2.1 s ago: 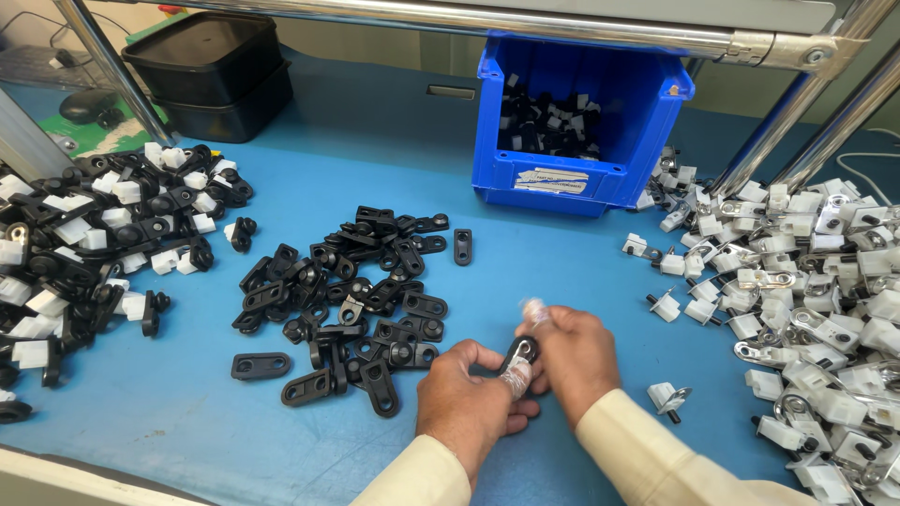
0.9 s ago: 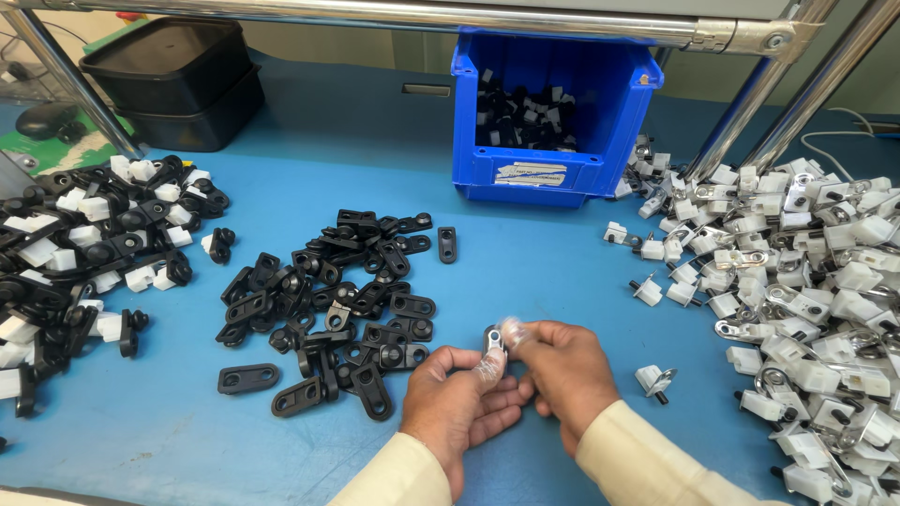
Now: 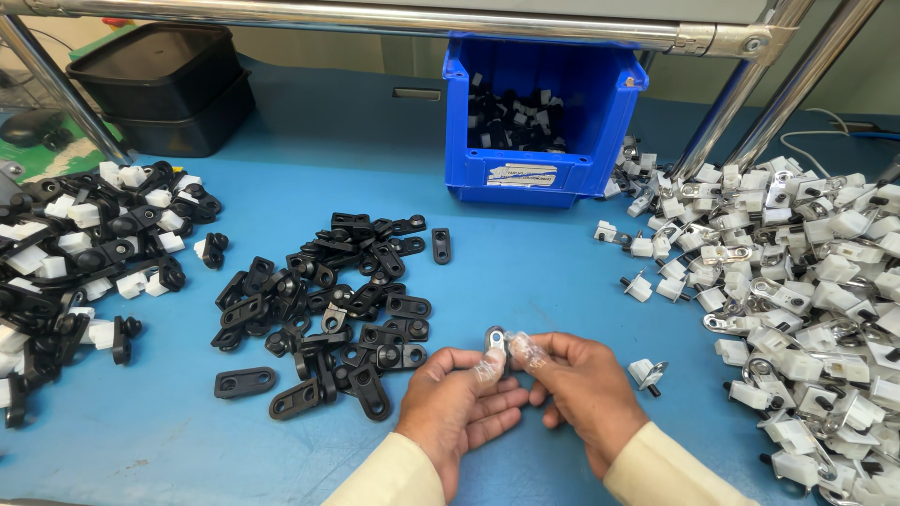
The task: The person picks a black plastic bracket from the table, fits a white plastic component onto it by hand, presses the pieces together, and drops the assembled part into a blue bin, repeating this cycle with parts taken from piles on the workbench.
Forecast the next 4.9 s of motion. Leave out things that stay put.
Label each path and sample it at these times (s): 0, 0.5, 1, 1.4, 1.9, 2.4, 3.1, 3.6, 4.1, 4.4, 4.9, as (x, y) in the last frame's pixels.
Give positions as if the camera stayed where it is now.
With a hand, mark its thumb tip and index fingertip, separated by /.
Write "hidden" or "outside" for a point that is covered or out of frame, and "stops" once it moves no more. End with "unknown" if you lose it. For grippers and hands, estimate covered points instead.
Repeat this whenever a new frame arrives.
black bracket with white component fitted: (495, 351) (492, 353) (509, 354) (521, 378) (482, 121) hidden hidden hidden hidden hidden hidden
black plastic bracket: (402, 357) (402, 357) (402, 357) (402, 357) (407, 354) (411, 352) (484, 377) (519, 375) (528, 384) (540, 395) (522, 391)
white plastic component with metal tab: (647, 374) (647, 374) (647, 374) (647, 374) (647, 374) (639, 375) (637, 370) (628, 388) (619, 372) (561, 368) (536, 374)
left hand: (495, 349)/(490, 364) (494, 352)/(491, 367) (512, 357)/(504, 366) (518, 400)/(512, 384) (412, 354)/(404, 330) (408, 366)/(420, 329) (480, 362)/(459, 337) (526, 364)/(506, 346) (523, 367)/(519, 353) (526, 374)/(516, 365) (503, 383)/(502, 377)
right hand: (517, 347)/(510, 359) (527, 345)/(517, 354) (556, 382)/(550, 341) (549, 367)/(537, 368) (605, 233)/(602, 214) (648, 375)/(636, 361) (638, 375)/(642, 341) (619, 395)/(633, 361) (611, 378)/(625, 349) (558, 373)/(561, 345) (546, 388)/(545, 356)

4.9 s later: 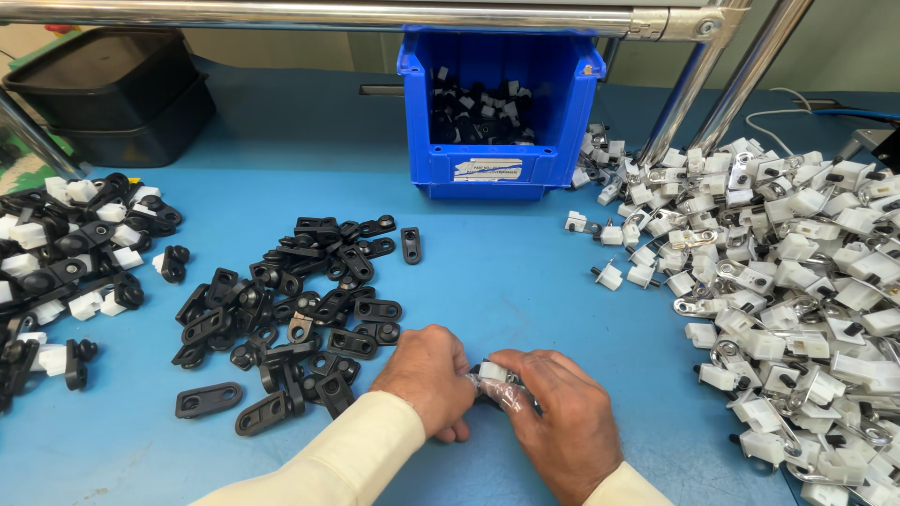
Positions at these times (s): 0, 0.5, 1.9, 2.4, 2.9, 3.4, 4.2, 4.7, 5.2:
black plastic bracket: (485, 392) (487, 389) (496, 373) (496, 376) (478, 367) (486, 384) stops
white plastic component with metal tab: (494, 375) (483, 376) (493, 354) (505, 359) (482, 364) (486, 381) stops
left hand: (461, 387)/(461, 381) (466, 359)/(461, 373) (483, 367)/(466, 354) (486, 389)/(487, 345) (490, 376)/(476, 341) (494, 402)/(486, 363) (497, 394)/(486, 368) (497, 394)/(480, 369) (501, 394)/(482, 360)
right hand: (503, 389)/(500, 357) (499, 383)/(484, 354) (508, 358)/(487, 327) (510, 358)/(502, 345) (507, 333)/(505, 354) (503, 374)/(504, 378) (498, 380)/(501, 391) (501, 382)/(495, 394) (512, 373)/(507, 397)

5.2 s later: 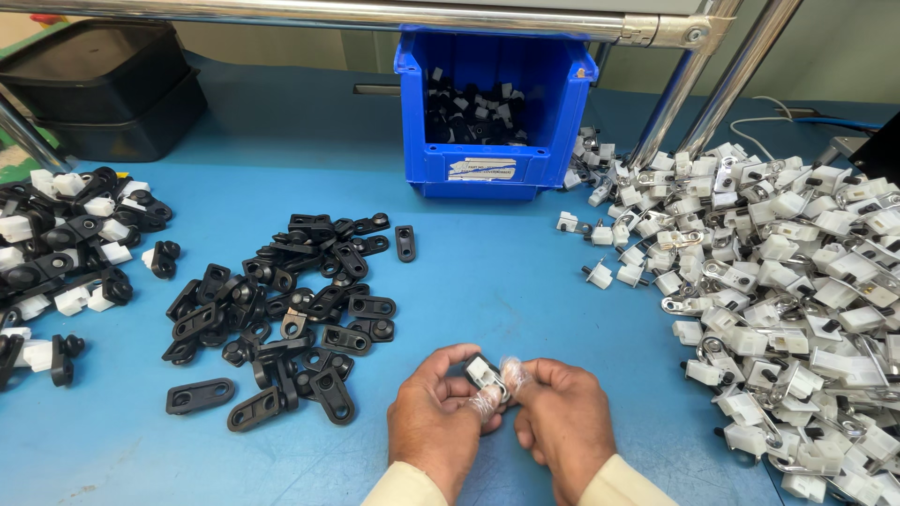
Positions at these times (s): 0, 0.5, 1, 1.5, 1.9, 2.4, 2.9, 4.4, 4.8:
black plastic bracket: (481, 377) (477, 373) (497, 371) (504, 362) (508, 385) (510, 395) (510, 392) (501, 369) (507, 374)
white plastic component with metal tab: (484, 375) (475, 376) (498, 369) (504, 358) (509, 381) (513, 391) (513, 389) (501, 366) (508, 371)
left hand: (497, 386)/(478, 353) (487, 380)/(464, 363) (490, 368)/(492, 369) (498, 363)/(503, 375) (496, 373)/(504, 395) (514, 398)/(506, 406) (517, 391)/(507, 403) (505, 363)/(500, 382) (505, 375)/(503, 383)
right hand: (508, 365)/(502, 389) (509, 367)/(497, 386) (522, 347)/(509, 350) (522, 365)/(512, 368) (536, 350)/(516, 381) (531, 349)/(523, 382) (534, 343)/(522, 373) (532, 377)/(512, 371) (535, 391)/(525, 336)

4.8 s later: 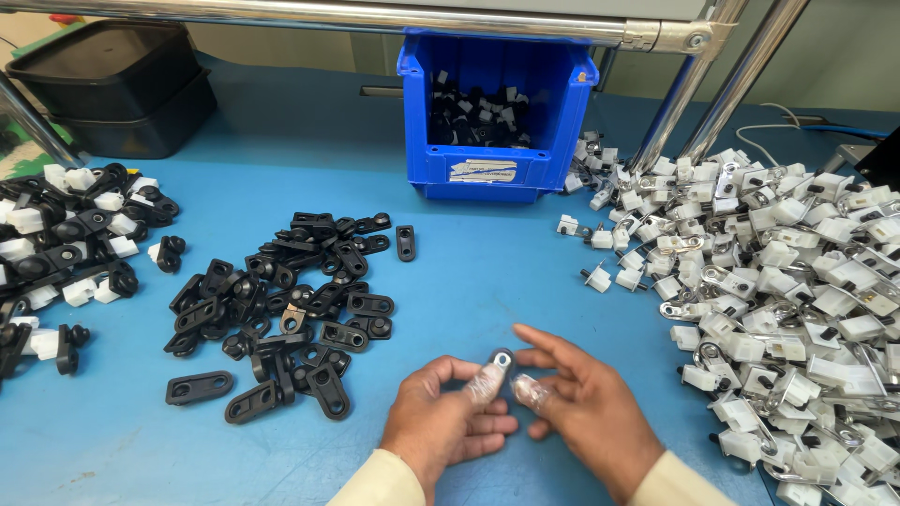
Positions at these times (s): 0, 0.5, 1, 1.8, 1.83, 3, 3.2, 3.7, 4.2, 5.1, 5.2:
black plastic bracket: (496, 371) (479, 407) hidden hidden hidden hidden hidden hidden hidden hidden hidden
white plastic component with metal tab: (498, 368) (481, 400) hidden hidden hidden hidden hidden hidden hidden hidden hidden
black plastic bracket: (405, 243) (405, 243) (405, 243) (438, 268) (445, 281) (487, 360) (483, 360) (483, 363) (483, 352) (493, 359) (491, 360)
white plastic component with metal tab: (596, 280) (596, 280) (596, 280) (549, 317) (548, 319) (497, 342) (491, 347) (486, 352) (492, 341) stops
left hand: (494, 371)/(493, 380) (461, 424)/(474, 408) (385, 326)/(384, 314) (432, 250)/(425, 252) (439, 262)/(430, 264) (455, 349)/(452, 357) (459, 346)/(456, 360) (461, 330)/(461, 350) (495, 353)/(460, 378) (482, 340)/(478, 358) (471, 343)/(479, 343)
right hand: (524, 388)/(516, 334) (503, 405)/(489, 385) (548, 225)/(548, 208) (558, 329)/(536, 292) (554, 326)/(534, 292) (491, 345)/(497, 320) (490, 352)/(488, 322) (489, 351)/(483, 328) (496, 334)/(484, 322) (495, 337)/(482, 315) (499, 338)/(498, 319)

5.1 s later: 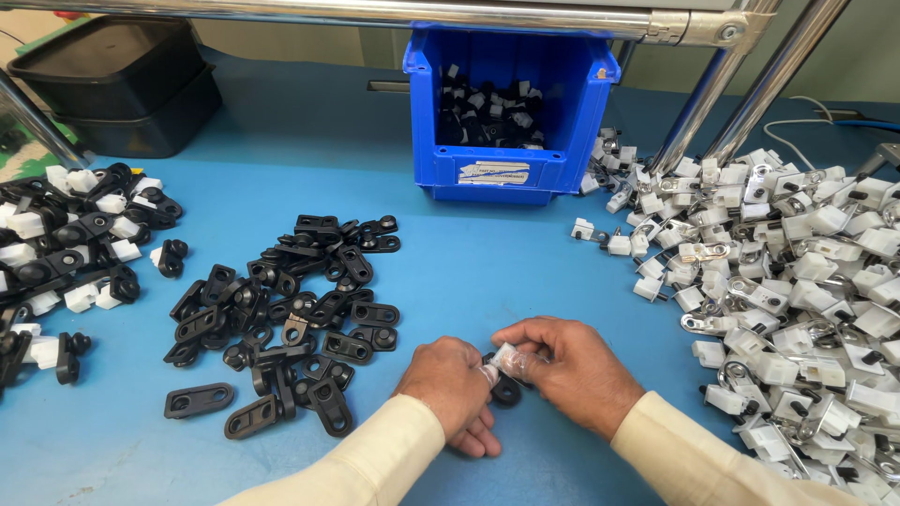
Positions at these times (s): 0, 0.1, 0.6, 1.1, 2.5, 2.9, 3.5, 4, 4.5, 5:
black plastic bracket: (502, 382) (501, 383) (506, 381) (502, 389) (491, 388) (492, 384) (501, 407) (508, 406) (503, 400) (512, 405)
white plastic component with metal tab: (506, 360) (508, 360) (507, 358) (510, 368) (491, 389) (492, 381) (501, 401) (505, 401) (504, 398) (512, 405)
left hand: (491, 369)/(486, 386) (478, 372)/(487, 369) (498, 374)/(488, 343) (520, 405)/(494, 348) (501, 415)/(495, 364) (505, 400)/(491, 363) (500, 422)/(498, 376) (517, 420)/(504, 381) (518, 411)/(499, 382) (535, 410)/(508, 392)
right hand: (504, 364)/(491, 339) (509, 364)/(508, 342) (518, 367)/(501, 330) (507, 363)/(509, 360) (505, 393)/(507, 397) (522, 391)/(509, 380) (526, 398)/(517, 400) (530, 422)/(522, 422) (532, 406)/(526, 425) (544, 403)/(535, 417)

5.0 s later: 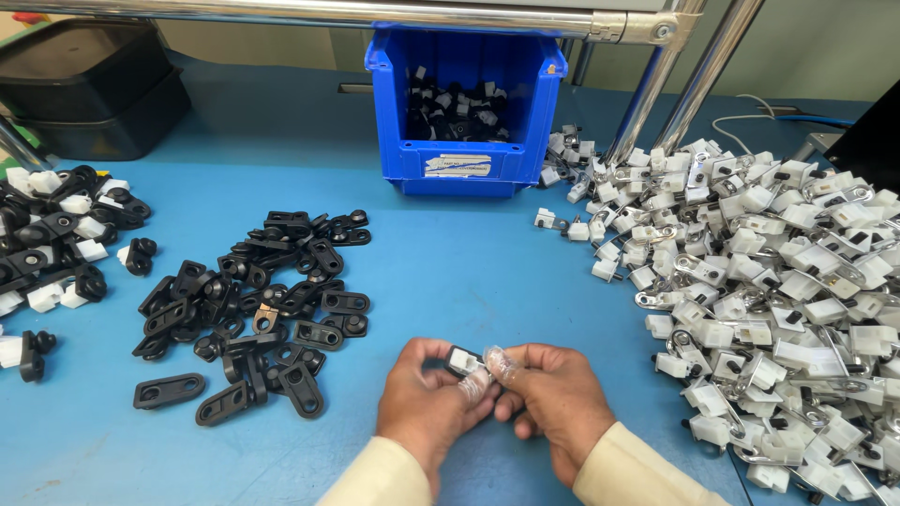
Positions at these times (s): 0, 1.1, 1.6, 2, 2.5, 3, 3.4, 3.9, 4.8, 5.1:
black plastic bracket: (465, 364) (489, 344) (482, 340) (484, 345) (485, 355) (479, 362) (464, 353) (469, 354) hidden hidden
white plastic component with metal tab: (465, 364) (490, 341) (483, 338) (484, 341) (486, 353) (482, 362) (462, 350) (470, 352) hidden hidden
left hand: (484, 365)/(462, 353) (475, 338)/(481, 352) (473, 340)/(476, 352) (470, 339)/(475, 357) (486, 352)/(485, 359) (487, 356)/(480, 365) (462, 345)/(464, 365) (466, 354)/(470, 365) (332, 351)/(329, 332) (241, 332)/(234, 309)
right hand: (493, 360)/(487, 374) (516, 343)/(502, 354) (500, 342)/(488, 350) (491, 351)/(488, 352) (501, 340)/(494, 355) (496, 339)/(493, 353) (486, 356)/(473, 339) (502, 363)/(497, 349) (526, 200)/(528, 191) (524, 217)/(517, 202)

